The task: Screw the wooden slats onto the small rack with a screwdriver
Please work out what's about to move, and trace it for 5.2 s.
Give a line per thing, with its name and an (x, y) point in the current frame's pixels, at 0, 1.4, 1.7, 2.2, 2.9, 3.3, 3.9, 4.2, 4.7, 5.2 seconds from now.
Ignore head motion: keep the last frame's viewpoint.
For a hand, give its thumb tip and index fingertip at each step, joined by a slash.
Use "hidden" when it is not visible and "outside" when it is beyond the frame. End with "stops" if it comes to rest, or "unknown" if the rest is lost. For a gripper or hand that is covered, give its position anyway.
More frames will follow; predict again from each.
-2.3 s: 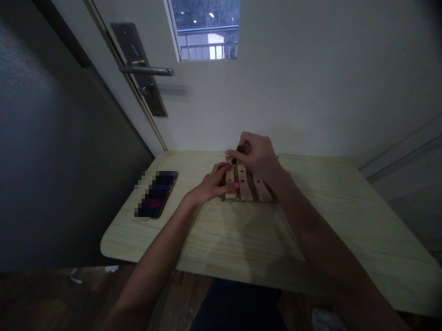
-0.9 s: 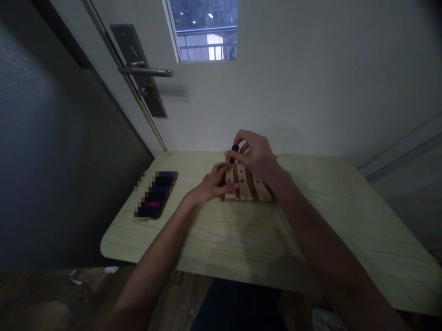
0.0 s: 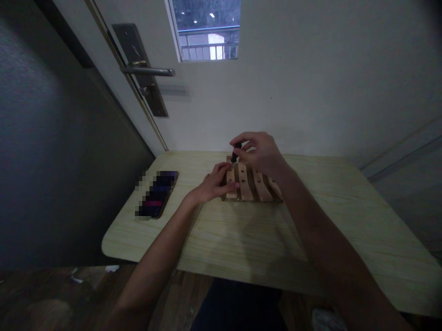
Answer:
right hand: (235, 150)/(230, 146) (233, 155)/(230, 149) (231, 154)/(236, 151) (234, 151)/(226, 147) (235, 152)/(226, 147) (229, 153)/(239, 149) (235, 149)/(231, 147) (231, 149)/(235, 148) (238, 147)/(231, 144) (229, 151)/(235, 147)

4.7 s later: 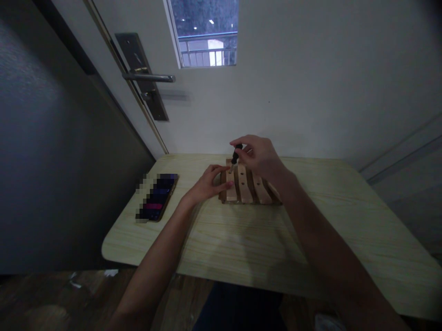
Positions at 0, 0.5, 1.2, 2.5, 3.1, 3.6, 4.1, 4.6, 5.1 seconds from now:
right hand: (238, 150)/(230, 147) (229, 154)/(235, 150) stops

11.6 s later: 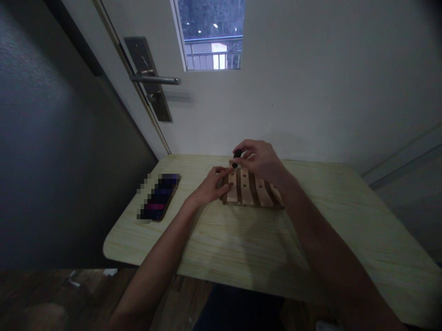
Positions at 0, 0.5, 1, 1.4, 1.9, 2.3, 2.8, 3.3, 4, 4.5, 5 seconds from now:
small black screwdriver: (236, 160) (241, 154) (245, 158) (244, 159) (243, 161) (251, 163) (258, 173) (257, 172) (253, 159) (251, 159) (249, 161)
left hand: (231, 186)/(235, 171) (231, 186)/(234, 170) (234, 182)/(234, 169) (223, 178)/(227, 168) (218, 176)/(223, 172) (234, 174)/(233, 175) (238, 179)/(240, 182) (240, 181)/(242, 182) (237, 182)/(239, 177) (236, 186)/(236, 184) (236, 186)/(236, 185)
right hand: (233, 160)/(235, 156) (235, 152)/(247, 150) (238, 158)/(248, 153) (238, 159)/(246, 155) (236, 161)/(244, 157) (249, 160)/(248, 157) (258, 168)/(256, 168) (256, 167)/(257, 166) (250, 156)/(250, 151) stops

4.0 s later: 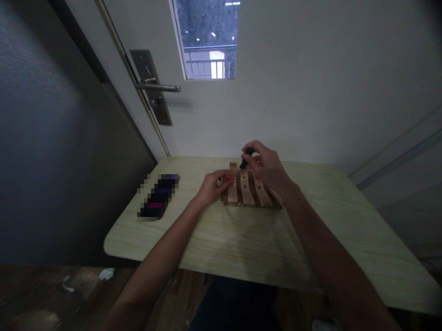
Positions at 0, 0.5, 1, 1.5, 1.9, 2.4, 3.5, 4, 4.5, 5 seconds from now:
small black screwdriver: (246, 160) (245, 160) (242, 161) (242, 161) (240, 162) (240, 162) (244, 160) (244, 160) (243, 161) (238, 165)
left hand: (232, 181)/(235, 177) (231, 185)/(232, 184) (231, 185)/(232, 184) (231, 185)/(230, 184) (233, 191)/(234, 181) (233, 192)/(235, 181) (233, 184)/(233, 184) stops
right hand: (243, 157)/(244, 153) (242, 156)/(243, 153) (240, 156)/(241, 154) (240, 157)/(239, 154) (239, 160)/(235, 157) (240, 157)/(235, 154) (242, 155)/(239, 151) (243, 156)/(240, 151) (242, 156)/(239, 154) (238, 162)/(233, 161)

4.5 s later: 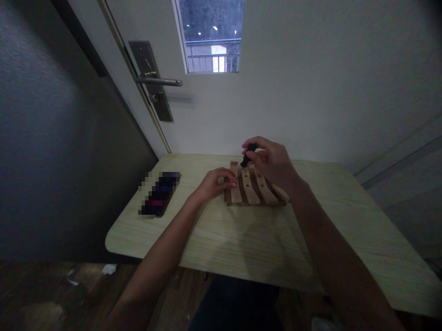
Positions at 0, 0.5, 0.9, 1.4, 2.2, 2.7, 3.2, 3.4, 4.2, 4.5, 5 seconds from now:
small black screwdriver: (247, 158) (242, 163) stops
right hand: (246, 153)/(243, 151) (242, 159)/(236, 158) (238, 160)/(232, 151) (240, 158)/(237, 151) (234, 160)/(239, 155) (247, 157)/(231, 152) (240, 157)/(233, 153) (245, 157)/(232, 152) (237, 159)/(241, 154) (240, 156)/(232, 151) (237, 157)/(242, 155)

